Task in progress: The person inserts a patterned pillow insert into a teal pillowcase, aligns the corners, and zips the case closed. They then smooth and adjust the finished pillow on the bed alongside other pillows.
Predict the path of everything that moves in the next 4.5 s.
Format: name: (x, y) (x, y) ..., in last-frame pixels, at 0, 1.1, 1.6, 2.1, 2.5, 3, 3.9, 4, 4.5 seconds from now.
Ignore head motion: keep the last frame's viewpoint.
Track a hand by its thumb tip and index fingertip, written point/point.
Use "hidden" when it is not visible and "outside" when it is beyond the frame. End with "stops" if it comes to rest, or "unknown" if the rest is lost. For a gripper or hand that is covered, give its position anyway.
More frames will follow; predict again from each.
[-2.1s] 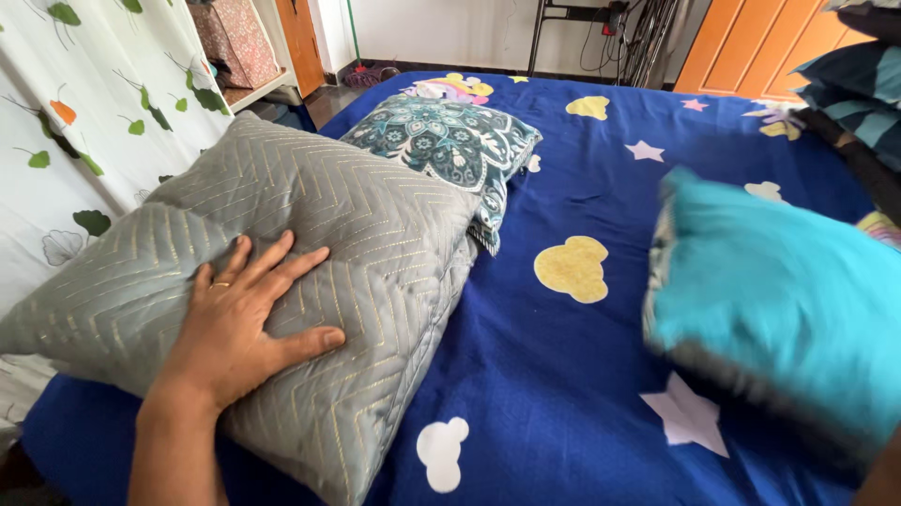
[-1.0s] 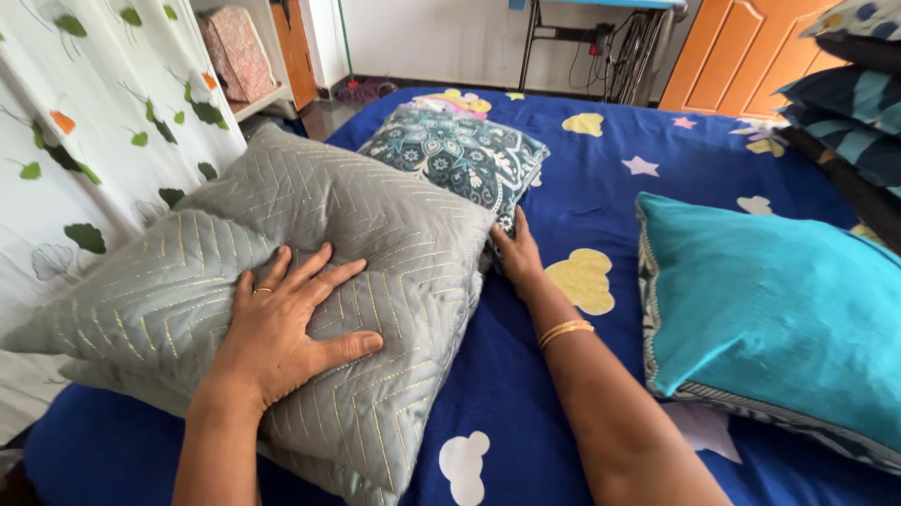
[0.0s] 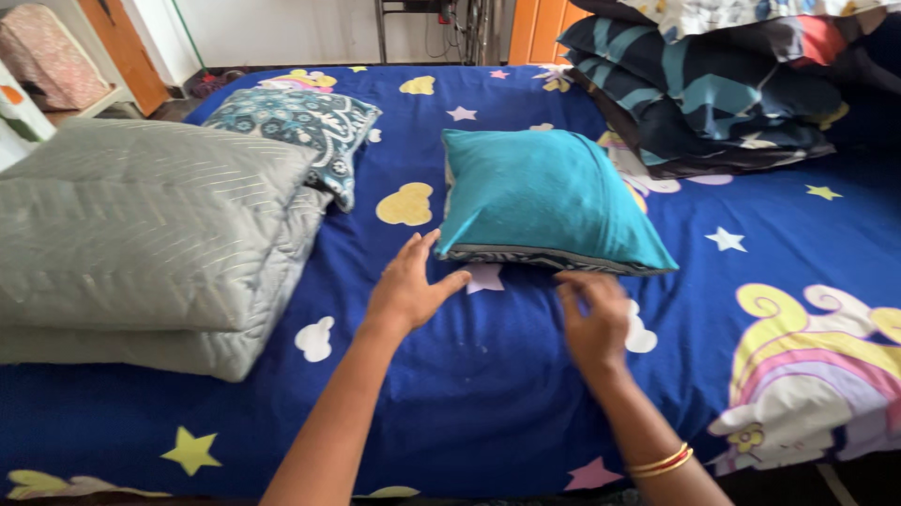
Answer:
teal pillow with patterned front: (542, 200) (539, 138) (505, 239) (501, 264) (505, 257) (499, 255) (503, 244) (500, 240) (542, 138)
left hand: (463, 274)/(428, 226) (454, 209)/(433, 162) (397, 190)/(414, 196) (409, 203)/(428, 207) (393, 207)/(421, 208) (396, 202)/(410, 203) (420, 204)/(406, 202) (411, 213)/(400, 233) (436, 206)/(426, 160)
right hand: (561, 286)/(563, 275) (615, 176)/(628, 142) (595, 154)/(599, 120) (464, 222)/(472, 192) (421, 244)/(427, 215) (421, 299)/(427, 242) (594, 174)/(583, 176) (598, 188)/(589, 201) (610, 184)/(607, 158)

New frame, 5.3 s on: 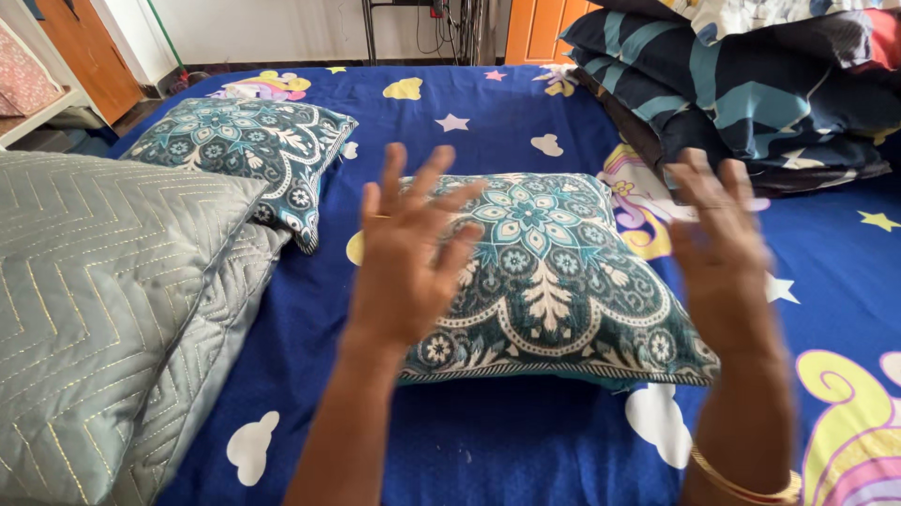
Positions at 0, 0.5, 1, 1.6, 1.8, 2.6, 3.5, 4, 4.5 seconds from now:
teal pillow with patterned front: (535, 274) (523, 282) (521, 282) (530, 280) (529, 285) (524, 292) (537, 295) (547, 288) (529, 278)
left hand: (467, 243)/(467, 204) (515, 280)/(498, 236) (410, 250)/(383, 245) (527, 213)/(499, 190) (535, 210)/(504, 185) (624, 246)/(607, 219) (603, 283)/(595, 244) (507, 265)/(440, 223) (441, 263)/(444, 268)
right hand: (668, 241)/(672, 195) (527, 275)/(536, 232) (538, 277)/(564, 228) (588, 272)/(606, 237) (626, 255)/(615, 247) (633, 261)/(622, 247) (601, 255)/(591, 229) (591, 257)/(590, 225) (577, 276)/(587, 230)

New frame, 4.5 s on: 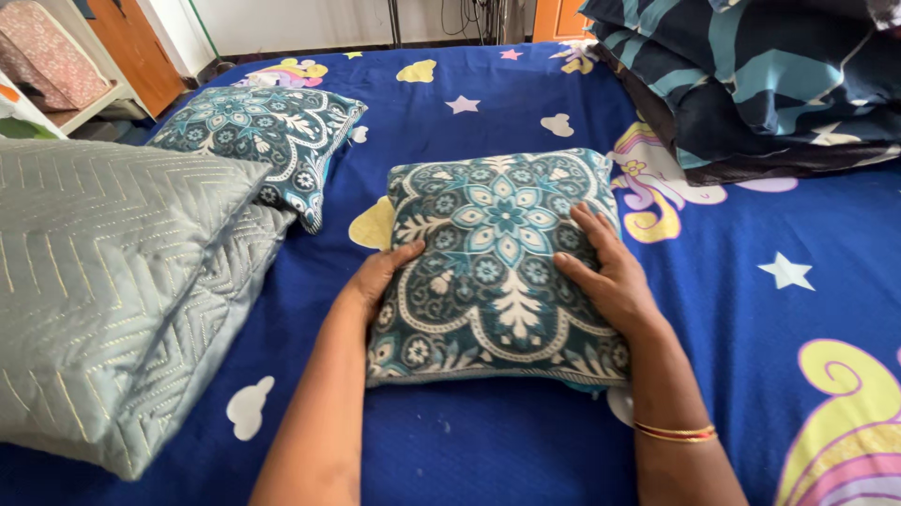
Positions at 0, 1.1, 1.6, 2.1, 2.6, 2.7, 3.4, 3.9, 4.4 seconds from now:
teal pillow with patterned front: (504, 260) (464, 299) (475, 279) (466, 291) (468, 289) (468, 289) (468, 289) (505, 294) (511, 297)
left hand: (423, 244)/(432, 250) (337, 220)/(401, 208) (352, 218)/(410, 210) (274, 260)/(242, 235) outside (6, 281)/outside (16, 276)/outside (512, 285)/(491, 231) (485, 237)/(461, 204)
right hand: (557, 260)/(572, 211) (415, 287)/(424, 245) (390, 244)/(401, 203) (391, 254)/(413, 219) (9, 269)/(18, 207) (27, 323)/(28, 260) (129, 342)/(137, 275) (497, 286)/(503, 233) (501, 238)/(517, 209)

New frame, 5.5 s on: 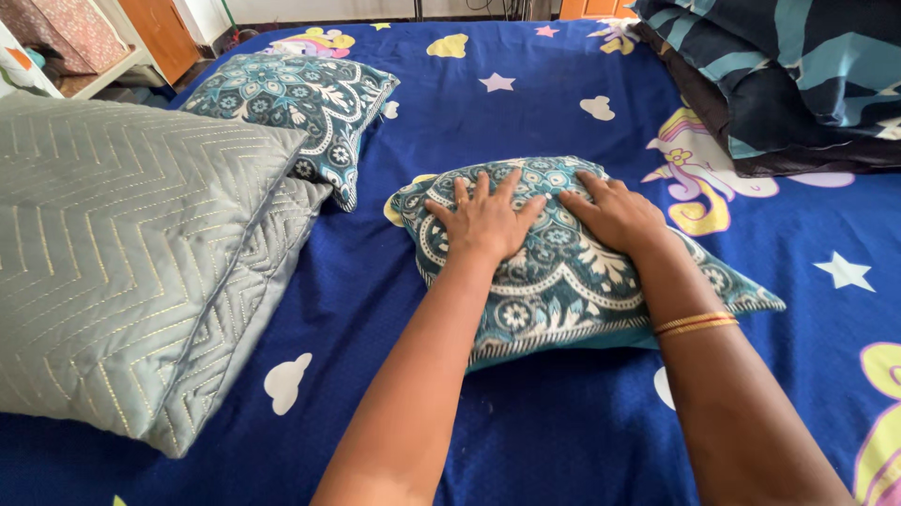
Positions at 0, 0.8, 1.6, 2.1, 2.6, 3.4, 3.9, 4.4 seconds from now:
teal pillow with patterned front: (556, 256) (554, 278) (567, 259) (554, 274) (546, 278) (556, 284) (549, 281) (549, 285)
left hand: (544, 200)/(515, 169) (436, 249)/(461, 252) (424, 257)/(441, 241) (408, 214)/(437, 217) (388, 227)/(452, 222) (471, 283)/(425, 212) (469, 276)/(423, 210) (462, 274)/(423, 197)
right hand: (563, 199)/(583, 172) (668, 216)/(648, 229) (693, 245)/(672, 224) (585, 239)/(598, 204) (481, 232)/(499, 196) (539, 248)/(537, 230) (577, 235)/(581, 227) (649, 206)/(626, 222)

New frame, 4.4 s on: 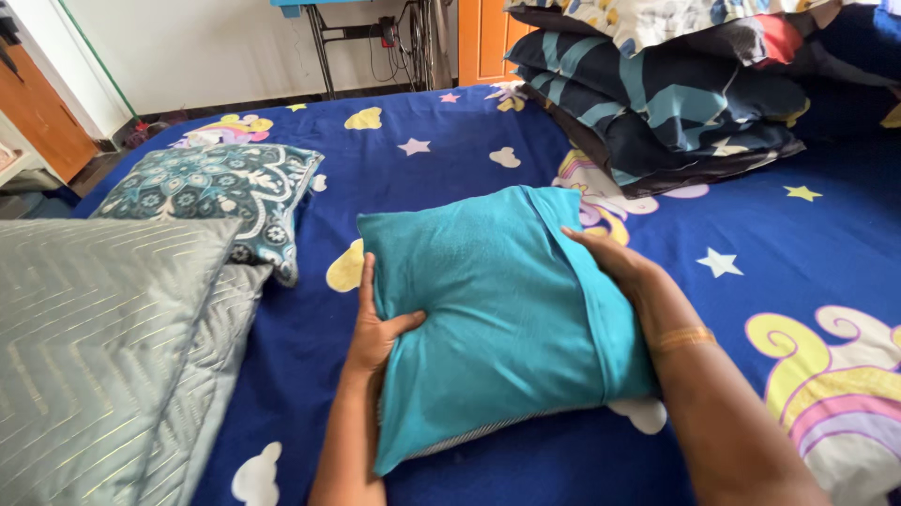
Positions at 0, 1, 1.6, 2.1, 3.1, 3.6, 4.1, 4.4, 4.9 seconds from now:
teal pillow with patterned front: (500, 312) (548, 292) (563, 301) (569, 299) (596, 299) (595, 307) (590, 303) (576, 297) (566, 299)
left hand: (420, 316)/(372, 251) (549, 224)/(559, 204) (643, 253)/(633, 242) (632, 235)/(603, 246) (659, 265)/(648, 257) (670, 254)/(645, 260) (658, 300)/(638, 278) (659, 302)/(635, 289) (659, 269)/(641, 272)
right hand: (569, 229)/(554, 246) (652, 278)/(631, 268) (667, 303)/(635, 266) (686, 292)/(644, 284) (697, 331)/(666, 315) (681, 284)/(668, 276) (675, 301)/(664, 275) (671, 288)/(663, 277) (663, 296)/(653, 285)

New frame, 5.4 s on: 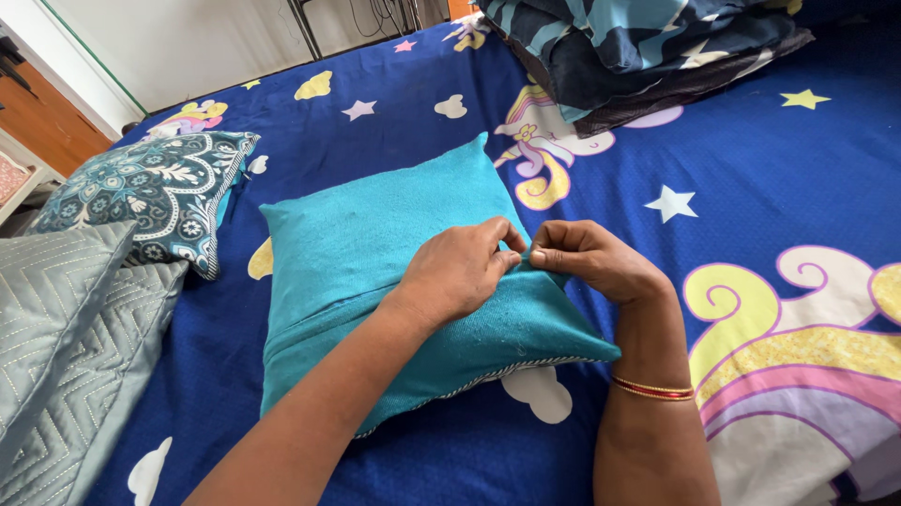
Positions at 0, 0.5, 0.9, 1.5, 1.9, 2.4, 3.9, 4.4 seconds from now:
teal pillow with patterned front: (411, 274) (416, 283) (420, 287) (400, 283) (405, 280) (405, 290) (357, 337) (367, 341)
left hand: (519, 259)/(513, 250) (512, 257)/(507, 255) (392, 275)/(392, 268) (266, 301)/(280, 313) (276, 339)/(277, 331) (264, 322)/(272, 329) (333, 472)/(339, 476) (326, 371)/(317, 351)
right hand: (536, 257)/(537, 266) (544, 253)/(543, 260) (533, 243)/(538, 255) (531, 235)/(532, 243) (540, 225)/(539, 236) (550, 241)/(553, 253) (523, 420)/(515, 410) (560, 426)/(554, 423)

